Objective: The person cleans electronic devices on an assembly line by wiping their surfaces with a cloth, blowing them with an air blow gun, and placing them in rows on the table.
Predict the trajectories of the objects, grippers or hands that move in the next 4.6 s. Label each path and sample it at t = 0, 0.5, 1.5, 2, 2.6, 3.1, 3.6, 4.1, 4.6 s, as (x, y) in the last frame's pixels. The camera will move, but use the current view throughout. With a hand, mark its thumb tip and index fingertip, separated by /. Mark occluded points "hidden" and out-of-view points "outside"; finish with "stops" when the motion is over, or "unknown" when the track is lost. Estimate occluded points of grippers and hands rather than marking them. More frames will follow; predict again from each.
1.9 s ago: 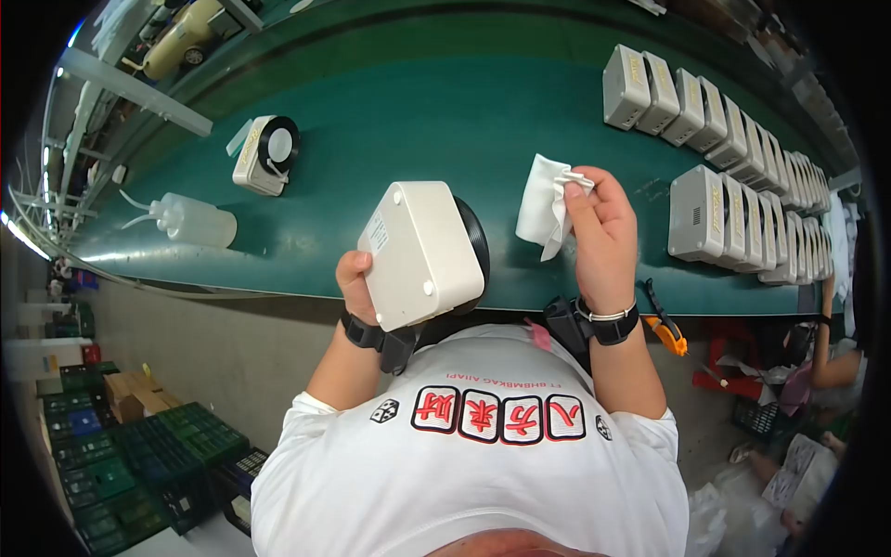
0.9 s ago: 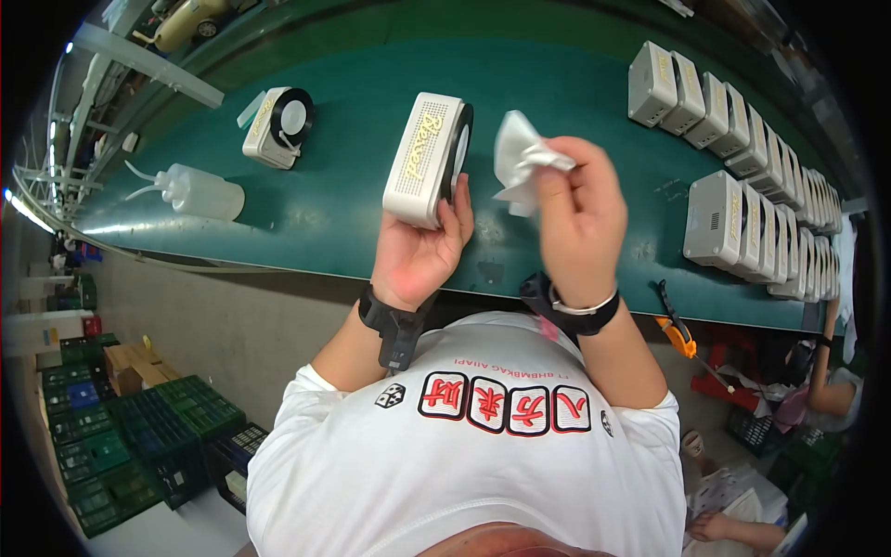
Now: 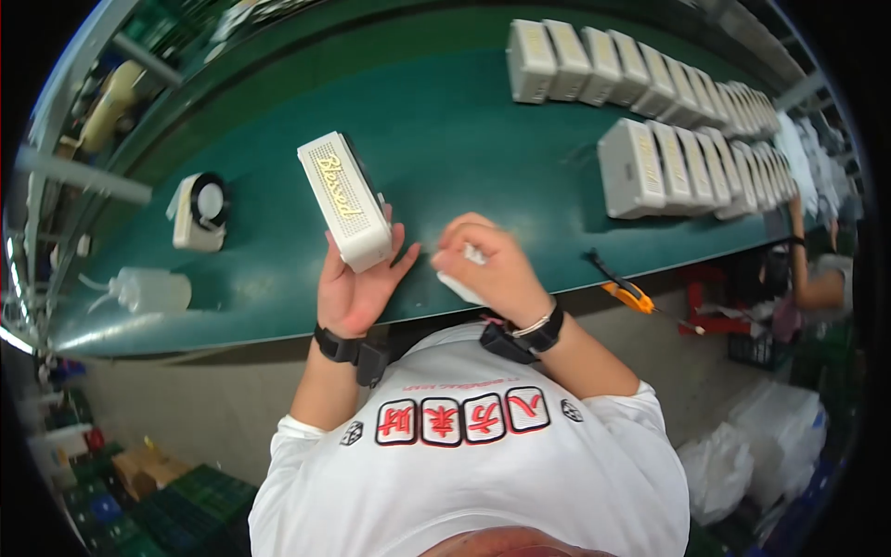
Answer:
white record-player-style speaker: (344, 199) (530, 178) (598, 171) stops
white record-player-style speaker: (200, 212) (200, 212) (200, 212) (208, 200) (284, 237) (316, 287) (329, 328) (311, 395) (337, 356)
white wiping cloth: (464, 276) (556, 267) (575, 250) (533, 306) hidden hidden hidden hidden hidden
orange air blow gun: (629, 295) (629, 295) (629, 295) (629, 295) (629, 295) (629, 295) (577, 330) (505, 371) (432, 361)
left hand: (328, 232)/(367, 203) (473, 233)/(483, 208) (243, 227)/(210, 205) (214, 195)/(193, 191) (244, 238)/(266, 213) (276, 281)/(300, 259) (287, 339)/(311, 314) (294, 408)/(282, 373) (347, 367)/(319, 351)
right hand: (431, 265)/(446, 247) (539, 223)/(555, 210) (553, 222)/(571, 216) (521, 297)/(524, 288) (593, 323)/(589, 317) (654, 269)/(643, 268) (741, 293)/(712, 301) (513, 390)/(513, 368) (456, 363)/(458, 354)

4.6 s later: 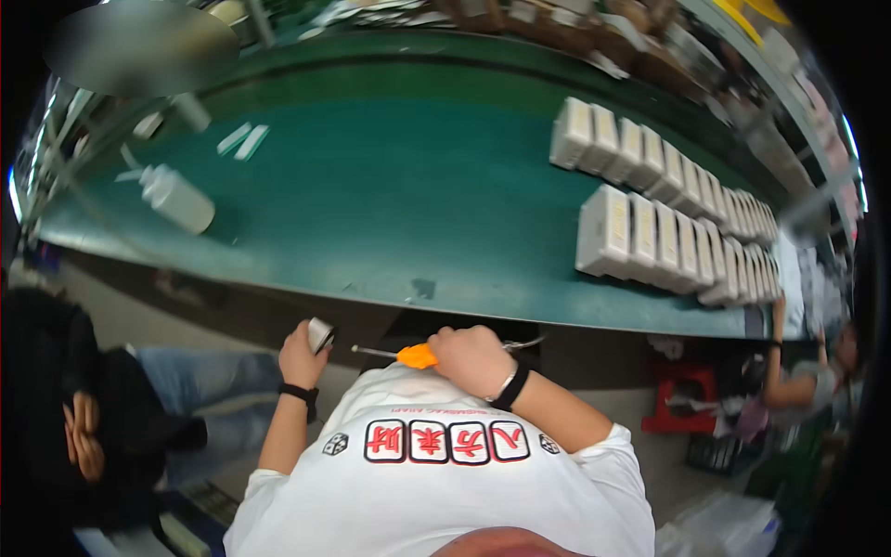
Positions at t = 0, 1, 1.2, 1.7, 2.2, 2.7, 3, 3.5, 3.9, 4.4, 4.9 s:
white record-player-style speaker: (320, 336) (338, 338) (321, 340) (273, 380) (321, 250) (376, 233) (366, 240) (399, 230) (408, 218) (415, 239) (415, 229)
white wiping cloth: hidden hidden hidden hidden (579, 381) (483, 224) (415, 206) (420, 201) (487, 236) (448, 176) (382, 312)
orange air blow gun: (416, 356) (419, 337) (425, 349) (635, 362) (624, 345) stops
left hand: (327, 348)/(307, 323) (335, 335)/(336, 316) (305, 325)/(322, 326) (247, 366)/(282, 329) (337, 288)/(288, 235) (386, 270)/(347, 212) (387, 252)/(366, 203) (414, 268)/(389, 209) (376, 195)/(406, 193) (392, 206)/(431, 212) (385, 203)/(428, 209)
right hand: (440, 362)/(444, 354) (435, 354)/(445, 345) (442, 367)/(453, 355) (608, 358)/(608, 346) (584, 344)/(583, 349) (469, 242)/(466, 220) (386, 275)/(374, 223) (405, 278)/(385, 215) (493, 204)/(492, 191) (429, 230)/(438, 170) (413, 322)/(395, 316)

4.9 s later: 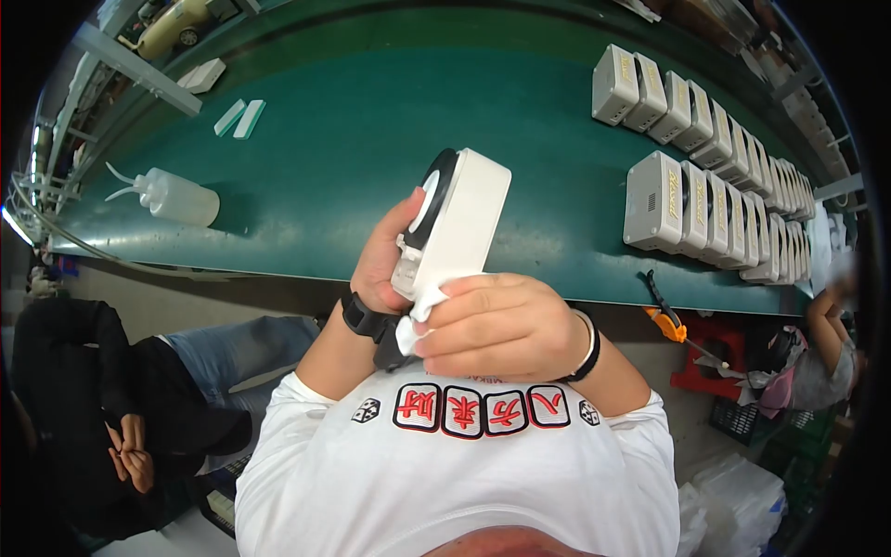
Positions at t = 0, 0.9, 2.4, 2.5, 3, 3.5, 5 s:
white record-player-style speaker: (452, 227) (445, 221) (444, 244) (424, 251) (444, 211) (383, 208) (357, 319)
white wiping cloth: (419, 317) (487, 145) (504, 167) (433, 224) (416, 246) (554, 212) (554, 212)
orange air blow gun: (667, 324) (667, 324) (667, 324) (667, 324) (667, 324) (667, 324) (463, 347)
left hand: (411, 189)/(464, 194) (407, 178)/(455, 178) (389, 191)/(470, 189) (382, 192)/(458, 182) (369, 193)/(474, 179) (326, 218)/(422, 177) (334, 313)/(360, 305)
right hand: (459, 351)/(439, 354) (493, 220)/(487, 165) (497, 228)/(510, 150) (453, 285)/(455, 187) (442, 306)/(417, 261) (592, 325)/(597, 314) (475, 360)/(491, 343)

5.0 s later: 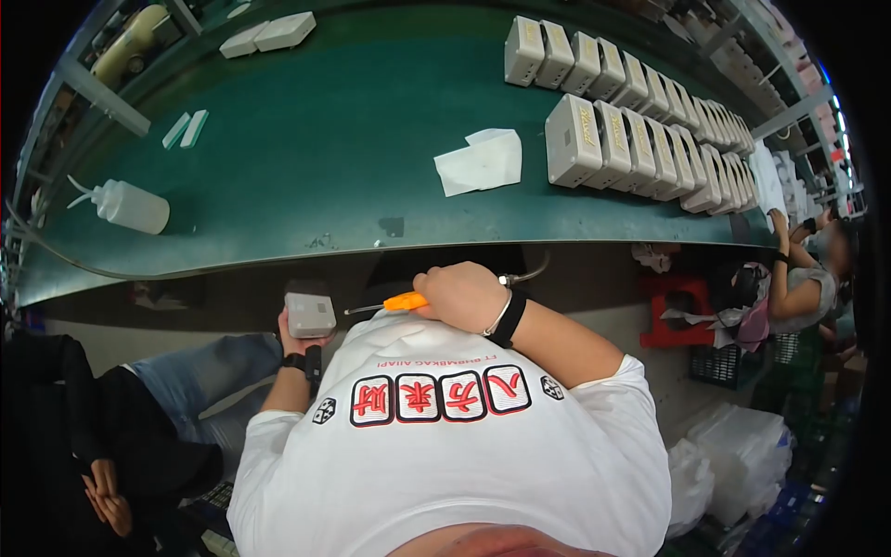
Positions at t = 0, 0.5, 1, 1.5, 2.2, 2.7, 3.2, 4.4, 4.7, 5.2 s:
white record-player-style speaker: (309, 315) (268, 350) (379, 164) (460, 76) (491, 48) stops
white record-player-style speaker: (285, 31) (285, 31) (285, 31) (285, 31) (285, 31) outside outside (360, 87) (331, 160) (309, 271)
white record-player-style speaker: (244, 42) (244, 42) (244, 42) (244, 42) (244, 42) outside outside (234, 134) stops
orange air blow gun: (405, 302) (575, 275) (623, 255) (623, 255) (623, 255) (623, 255) (623, 255) (623, 255) (623, 255) (652, 273)
left hand: (285, 309)/(310, 299) (234, 375)/(282, 307) (322, 159)/(412, 119) (420, 60)/(444, 56) (352, 27)/(361, 33) (352, 5)/(357, 24) (301, 12)/(316, 32) (366, 129)/(377, 110) (325, 177)/(330, 156) (287, 289)/(296, 247)
right hand: (420, 315)/(434, 296) (559, 278)/(566, 260) (572, 257)/(561, 259) (492, 70)/(483, 79) (473, 45)/(507, 30) (408, 3)/(423, 18) outside/(405, 8) (458, 232)/(460, 206) (587, 261)/(589, 255) (655, 265)/(639, 256)

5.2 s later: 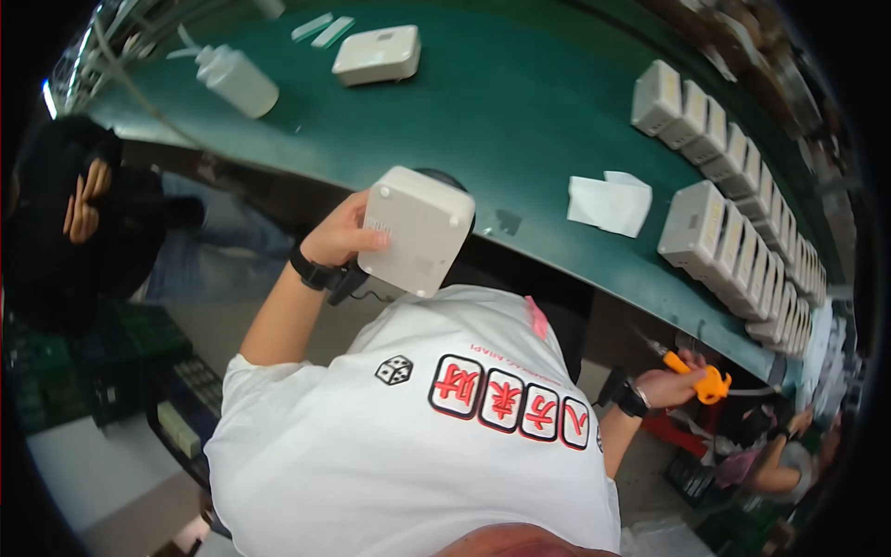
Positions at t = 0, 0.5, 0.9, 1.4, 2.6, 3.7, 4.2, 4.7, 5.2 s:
white record-player-style speaker: (416, 230) (371, 259) (391, 260) (354, 267) (561, 69) (552, 64) (547, 62) (544, 60) (534, 49)
white wiping cloth: (610, 202) (610, 202) (610, 202) (610, 202) (606, 201) (580, 81) (569, 114) (561, 134) (611, 138)
orange air blow gun: (700, 379) (489, 294) (479, 284) (502, 300) (677, 348) stops
left hand: (386, 238)/(408, 198) (368, 251)/(368, 249) (377, 271)/(385, 247) (347, 261)/(376, 273) (543, 70)/(547, 71) (527, 73)/(533, 68) (524, 70)/(528, 65) (524, 69)/(528, 67) (511, 53)/(529, 60)
right hand: (704, 371)/(695, 355) (502, 308)/(516, 297) (488, 299)/(505, 290) (507, 315)/(525, 306) (630, 218)/(649, 206) (577, 107)/(571, 70) (562, 127)/(554, 92) (550, 147)/(542, 111) (625, 130)/(629, 107)

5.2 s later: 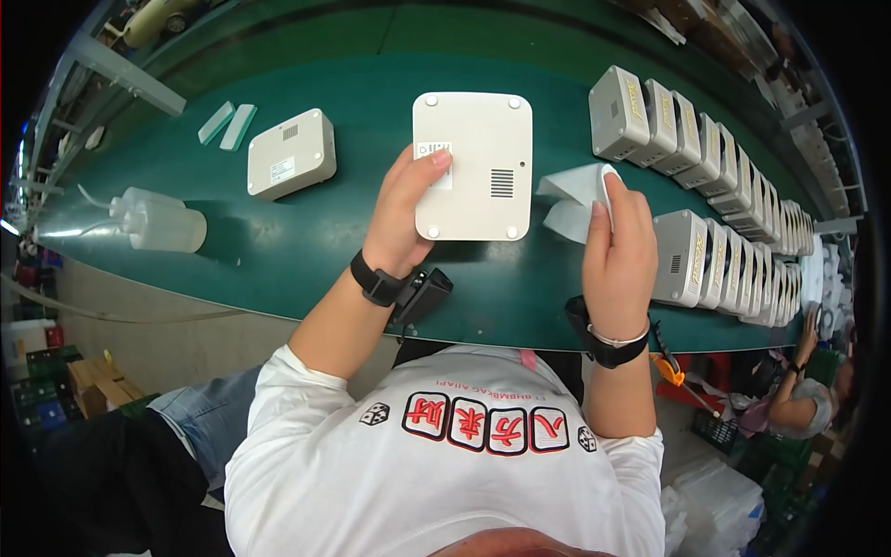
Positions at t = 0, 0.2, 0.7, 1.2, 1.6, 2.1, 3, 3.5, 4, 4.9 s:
white record-player-style speaker: (472, 166) (454, 157) (271, 334) (247, 410) (227, 409) (280, 382) (311, 354) (306, 341) (316, 269) (419, 250)
white wiping cloth: (576, 199) (582, 193) (503, 191) (503, 191) (503, 191) (503, 191) (503, 191) (503, 191) (503, 191) (437, 303)
translucent squeeze bottle: (167, 227) (167, 227) (167, 227) (163, 227) (178, 245) (601, 343) (591, 328) (375, 70) (337, 75) (337, 75)
left hand: (441, 152)/(465, 138) (413, 140)/(457, 125) (201, 347)/(245, 274) (216, 431)/(236, 382) (203, 425)/(218, 369) (232, 387)/(282, 344) (250, 350)/(312, 305) (250, 347)/(295, 303) (276, 279)/(304, 247) (371, 253)/(397, 220)
right hand: (596, 213)/(599, 180) (586, 206)/(597, 170) (338, 276)/(323, 199) (167, 256)/(168, 194) (175, 289)/(191, 211) (583, 368)/(632, 324) (574, 346)/(614, 301) (348, 97)/(385, 44) (461, 141)/(453, 92) (439, 362)/(428, 302)

